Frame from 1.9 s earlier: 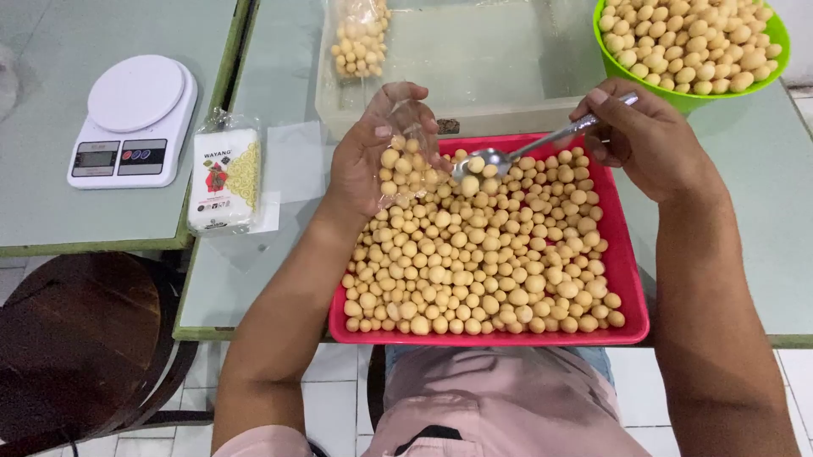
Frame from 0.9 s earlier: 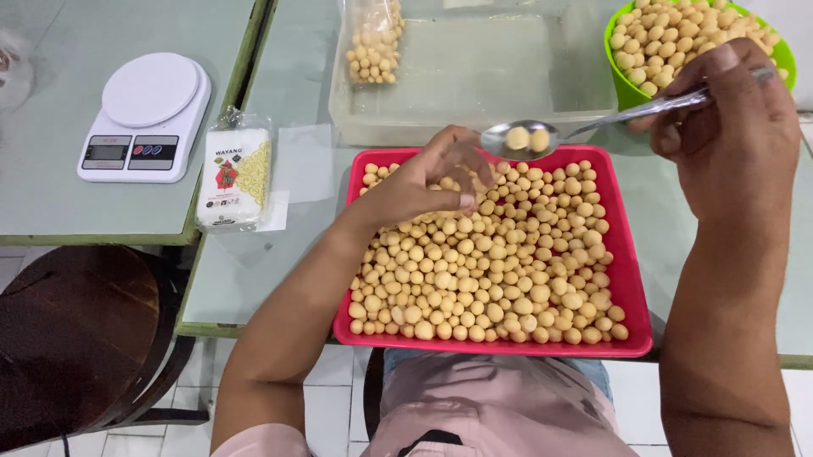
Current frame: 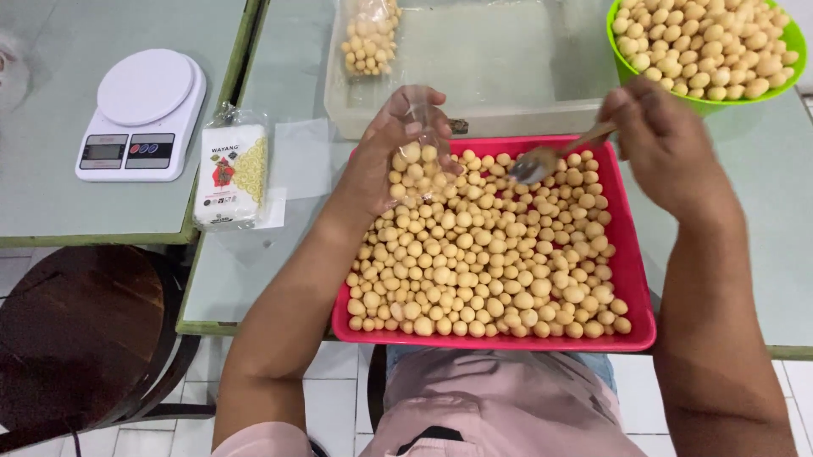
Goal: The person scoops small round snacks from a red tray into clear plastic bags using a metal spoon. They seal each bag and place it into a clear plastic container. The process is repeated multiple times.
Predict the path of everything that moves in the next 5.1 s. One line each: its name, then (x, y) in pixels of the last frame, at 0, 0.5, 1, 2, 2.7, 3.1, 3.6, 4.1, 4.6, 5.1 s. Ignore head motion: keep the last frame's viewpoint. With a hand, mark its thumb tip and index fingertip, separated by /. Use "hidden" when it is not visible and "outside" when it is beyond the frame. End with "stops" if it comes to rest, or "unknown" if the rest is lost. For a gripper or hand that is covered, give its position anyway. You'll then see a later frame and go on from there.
metal spoon: (572, 146) (514, 171) (549, 142) (565, 129) (611, 123) (610, 124) (528, 129) (538, 151) (511, 184) (584, 167)
clear plastic snack bag: (418, 152) (419, 155) (419, 153) (421, 152) (452, 174) (476, 176) (444, 175) (433, 147) (451, 155) (482, 202)
left hand: (424, 125)/(438, 103) (424, 130)/(441, 105) (412, 123)/(435, 102) (420, 128)/(435, 105) (470, 174)/(481, 137) (482, 198)/(495, 153) (461, 166)/(476, 124) (422, 109)/(438, 122) (427, 114)/(452, 110) (476, 181)/(515, 151)
right hand: (615, 100)/(601, 121) (545, 127)/(532, 154) (603, 94)/(587, 120) (633, 81)/(616, 107) (720, 49)/(676, 87) (717, 54)/(681, 90) (609, 120)/(587, 122) (586, 113)/(574, 123) (559, 163)/(552, 160) (510, 221)/(483, 191)

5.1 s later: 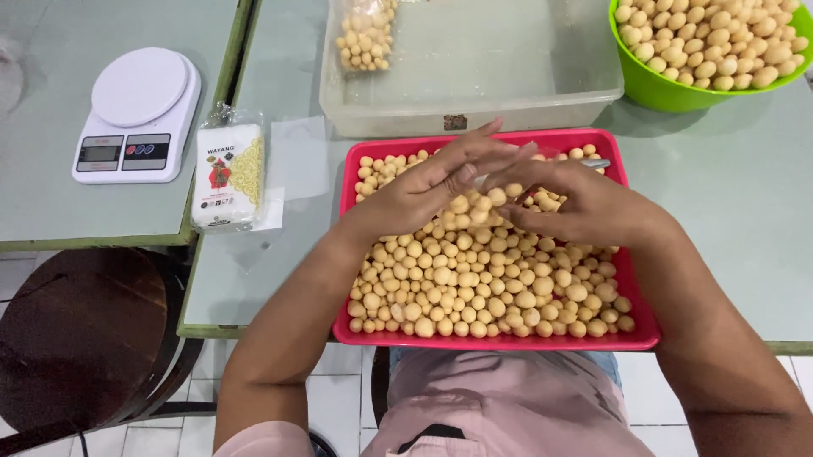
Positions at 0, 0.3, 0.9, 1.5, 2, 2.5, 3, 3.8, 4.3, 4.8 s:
clear plastic snack bag: (480, 201) (488, 195) (476, 182) (476, 195) (482, 180) (485, 185) (485, 180) (494, 175) (500, 158) (500, 165)
left hand: (473, 179)/(513, 148) (477, 178)/(524, 149) (451, 150)/(498, 117) (475, 164)/(512, 128) (489, 183)/(497, 169) (478, 158)/(494, 161) (476, 165)/(491, 168) (475, 153)/(493, 130) (477, 175)/(482, 143) (483, 185)/(486, 111)
right hand: (509, 219)/(481, 188) (502, 223)/(473, 188) (502, 218)/(481, 171) (509, 184)/(485, 171) (513, 161)/(507, 149) (520, 153)/(512, 145) (512, 167)/(501, 152) (526, 147)/(520, 133) (555, 136)/(522, 102) (512, 185)/(495, 151)

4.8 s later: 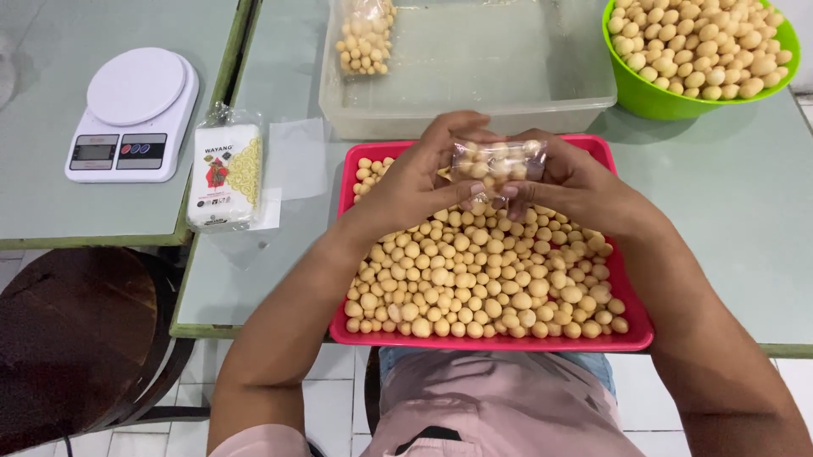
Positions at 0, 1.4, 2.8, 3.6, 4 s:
clear plastic snack bag: (498, 169) (475, 191) (400, 51) (342, 35) (339, 43)
left hand: (482, 189)/(486, 117) (459, 178)/(476, 131) (467, 232)/(474, 247) (461, 230)/(469, 256) (461, 230)/(469, 256)
right hand: (509, 189)/(493, 156) (539, 184)/(508, 150) (416, 24)/(416, 31) (373, 40)/(374, 44) (376, 26)/(372, 22)

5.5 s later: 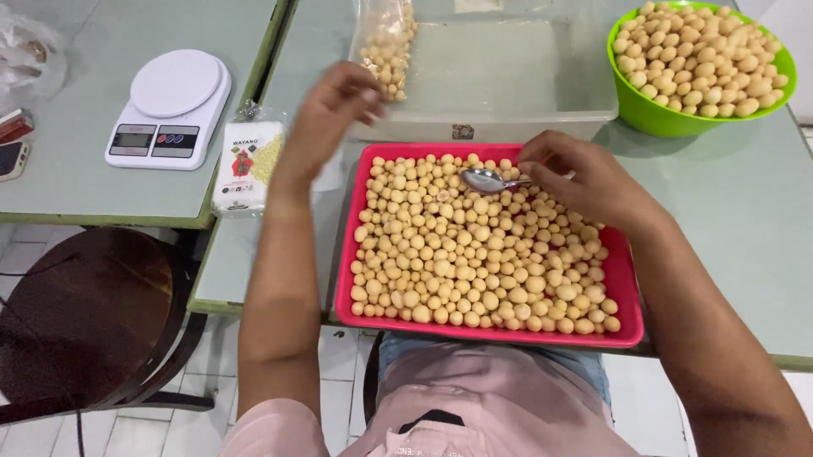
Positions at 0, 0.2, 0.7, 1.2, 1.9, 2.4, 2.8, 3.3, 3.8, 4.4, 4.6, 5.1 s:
clear plastic snack bag: (321, 157) (321, 157) (320, 154) (417, 156) (482, 139) (511, 121) (523, 151) (527, 156) (511, 199) (487, 177) (483, 170) (487, 168)
empty clear plastic bag: hidden hidden hidden hidden hidden (220, 40) (318, 137) (322, 140) stops
left hand: (375, 95)/(380, 83) (327, 139)/(311, 114) (330, 129)/(331, 121) (417, 88)/(465, 73) (431, 72)/(494, 52) (181, 39)/outside (360, 151)/(344, 129) (336, 103)/(343, 82) (489, 177)/(495, 171) (488, 182)/(494, 178) (489, 152)/(475, 170) (490, 155)/(478, 167)
right hand: (529, 168)/(517, 160) (535, 153)/(528, 141) (537, 157)/(530, 146) (527, 165)/(521, 144) (508, 183)/(509, 136) (532, 152)/(530, 152) (530, 153)/(537, 153) (537, 163)/(541, 157) (515, 194)/(505, 164) (518, 163)/(513, 184) (519, 155)/(507, 176) (530, 162)/(542, 159)

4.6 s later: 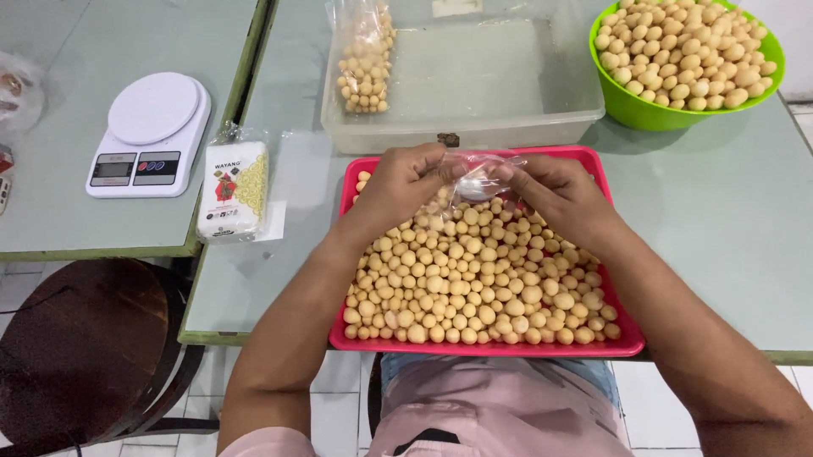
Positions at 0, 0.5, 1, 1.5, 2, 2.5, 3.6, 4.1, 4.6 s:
metal spoon: (489, 189) (489, 189) (489, 189) (489, 189) (489, 189) (489, 189) (504, 187) (509, 164) (534, 185)
clear plastic snack bag: (467, 184) (471, 181) (476, 203) (480, 178) (481, 146) (486, 177) (442, 168) (443, 159) (418, 121)
left hand: (472, 167)/(459, 185) (473, 169)/(461, 181) (476, 194)/(476, 169) (433, 134)/(433, 149) (443, 148)/(447, 165) (488, 231)/(517, 155) (468, 192)/(471, 130) (462, 176)/(457, 119) (429, 135)/(410, 92)
right hand: (503, 168)/(492, 188) (515, 174)/(527, 171) (508, 173)/(475, 172) (525, 158)/(483, 150) (544, 140)/(499, 122) (513, 173)/(463, 168) (530, 192)/(529, 182) (556, 166)/(544, 161) (581, 170)/(558, 183)

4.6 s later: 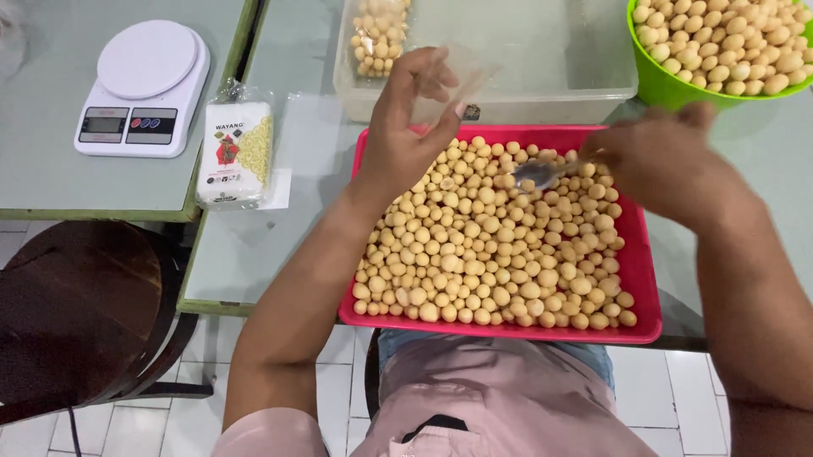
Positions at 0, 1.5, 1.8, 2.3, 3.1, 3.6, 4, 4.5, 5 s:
metal spoon: (569, 166) (569, 179) (607, 144) (584, 104) (500, 68) outside (427, 135) (459, 180) (440, 226)
clear plastic snack bag: (451, 89) (479, 109) (476, 134) (488, 135) (456, 133) (424, 110) (317, 51) (339, 58) (362, 69)
left hand: (460, 105)/(446, 54) (479, 126)/(473, 80) (490, 145)/(484, 88) (494, 163)/(492, 103) (448, 131)/(488, 80) (413, 79)/(457, 65) (258, 31)/(319, 10) (276, 34)/(340, 16) (299, 37)/(365, 27)
right hand: (611, 154)/(583, 166) (605, 171)/(584, 173) (657, 137)/(635, 133) (620, 81)/(613, 94) (545, 43)/(541, 46) outside/(717, 2) (475, 137)/(434, 124) (516, 174)/(453, 170) (484, 223)/(447, 212)

